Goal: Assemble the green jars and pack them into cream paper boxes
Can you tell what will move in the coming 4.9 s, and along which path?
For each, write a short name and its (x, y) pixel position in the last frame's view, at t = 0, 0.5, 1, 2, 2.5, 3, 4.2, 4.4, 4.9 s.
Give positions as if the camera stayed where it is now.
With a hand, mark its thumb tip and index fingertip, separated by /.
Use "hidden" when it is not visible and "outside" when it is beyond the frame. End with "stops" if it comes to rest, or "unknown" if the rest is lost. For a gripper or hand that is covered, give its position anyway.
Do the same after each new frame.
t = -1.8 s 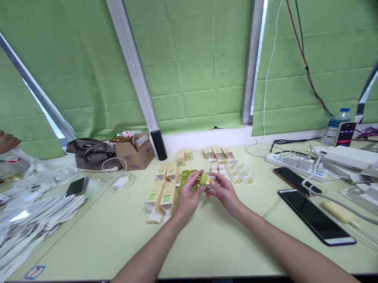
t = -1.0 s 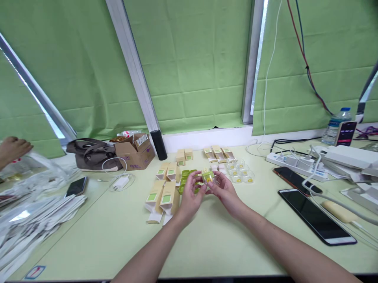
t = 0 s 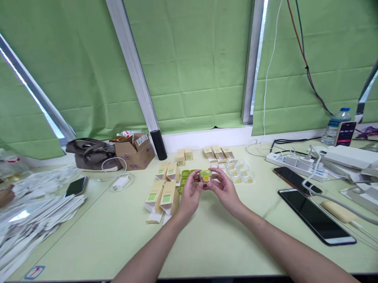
small jar with green lid: (206, 176) (205, 176) (206, 177) (210, 175) (217, 173) (206, 174) (211, 195) (212, 197) (211, 199)
left hand: (203, 181)/(201, 172) (204, 181)/(199, 173) (205, 183)/(200, 176) (204, 186)/(198, 176) (197, 179)/(200, 192) (202, 181)/(198, 173) (216, 202)/(213, 191) (216, 205)/(215, 196) (205, 188)/(207, 187)
right hand: (207, 183)/(210, 170) (205, 189)/(208, 168) (205, 186)/(209, 171) (218, 177)/(217, 173) (220, 174)/(217, 174) (211, 180)/(214, 170) (226, 169)/(220, 168) (225, 167)/(218, 165) (214, 161)/(214, 165)

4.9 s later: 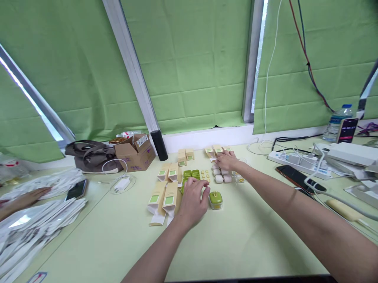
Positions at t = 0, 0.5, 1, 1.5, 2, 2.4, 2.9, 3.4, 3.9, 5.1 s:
cream paper box: (210, 153) (210, 153) (211, 149) (199, 168) (195, 169) (210, 175) (217, 188) (218, 190) (212, 178) (211, 176)
left hand: (208, 188)/(211, 187) (204, 188)/(211, 188) (201, 182)/(204, 178) (191, 173)/(200, 172) (193, 175)/(197, 172) (211, 188)/(205, 174) (205, 191)/(210, 187) (204, 192)/(212, 194) (213, 193)/(205, 177) (206, 186)/(205, 171)
right hand: (215, 161)/(216, 165) (212, 161)/(214, 163) (217, 159)/(210, 155) (224, 197)/(212, 194) (225, 190)/(222, 192) (221, 189)/(219, 169) (227, 191)/(223, 184) (230, 190)/(224, 188) (223, 190)/(222, 172) (224, 184)/(214, 175)

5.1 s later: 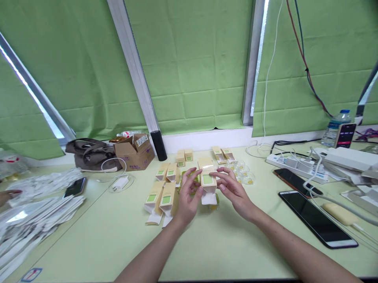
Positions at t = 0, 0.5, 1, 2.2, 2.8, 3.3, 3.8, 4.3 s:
left hand: (202, 186)/(202, 172) (207, 189)/(204, 175) (206, 186)/(204, 174) (206, 190)/(206, 176) (215, 201)/(205, 172) (207, 192)/(203, 174) (206, 191)/(202, 175) (208, 193)/(203, 176)
right hand: (221, 185)/(211, 175) (217, 189)/(212, 174) (216, 189)/(212, 175) (218, 186)/(214, 177) (219, 185)/(215, 176) (218, 191)/(212, 178) (216, 194)/(211, 179) (215, 193)/(212, 179)

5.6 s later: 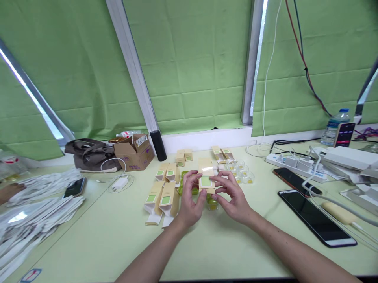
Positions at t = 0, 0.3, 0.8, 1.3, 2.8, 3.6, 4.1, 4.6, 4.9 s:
small jar with green lid: (212, 203) (212, 203) (212, 203) (212, 203) (212, 203) (212, 200) (221, 190) stops
cream paper box: (206, 176) (207, 177) (207, 177) (208, 177) (202, 168) (195, 173) (203, 184) (212, 195) (211, 196)
left hand: (204, 189)/(202, 176) (206, 190)/(202, 177) (208, 195)/(203, 177) (206, 191)/(204, 179) (200, 180)/(201, 172) (199, 185)/(190, 170) unknown
right hand: (214, 194)/(210, 179) (217, 190)/(211, 180) (216, 194)/(211, 180) (217, 191)/(212, 182) (214, 206)/(204, 188) (215, 204)/(208, 189) (226, 194)/(218, 183) stops

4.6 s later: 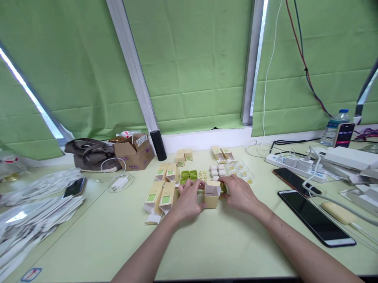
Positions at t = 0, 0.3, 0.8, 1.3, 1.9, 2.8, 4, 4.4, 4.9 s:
small jar with green lid: (223, 189) (222, 189) (222, 188) (225, 176) (212, 183) (213, 190) (212, 195) stops
cream paper box: (211, 195) (211, 196) (212, 195) (212, 196) (211, 201) (213, 203) stops
left hand: (205, 205)/(205, 189) (207, 194)/(204, 181) (205, 192)/(209, 192) (207, 188)/(209, 188) (204, 188)/(205, 180) (199, 198)/(204, 176) stops
right hand: (226, 194)/(219, 184) (225, 194)/(219, 183) (227, 194)/(219, 184) (226, 178)/(225, 170) (217, 184)/(215, 176) (218, 195)/(214, 187) (215, 191)/(213, 194) (214, 193)/(212, 197) (217, 184)/(215, 186)

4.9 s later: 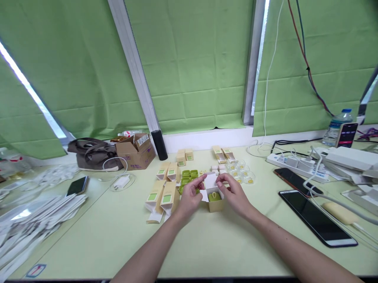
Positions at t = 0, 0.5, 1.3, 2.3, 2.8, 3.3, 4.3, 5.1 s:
left hand: (202, 197)/(207, 175) (198, 191)/(204, 175) (207, 188)/(204, 176) (206, 190)/(202, 181) (206, 190)/(204, 187) (201, 192)/(206, 190) (204, 199)/(208, 200) (200, 202)/(207, 203)
right hand: (218, 183)/(216, 185) (216, 188)/(217, 180) (214, 187)/(216, 180) (212, 190)/(215, 182) (214, 190)/(214, 182) (215, 194)/(214, 192) (218, 196)/(216, 198) (220, 198)/(218, 202)

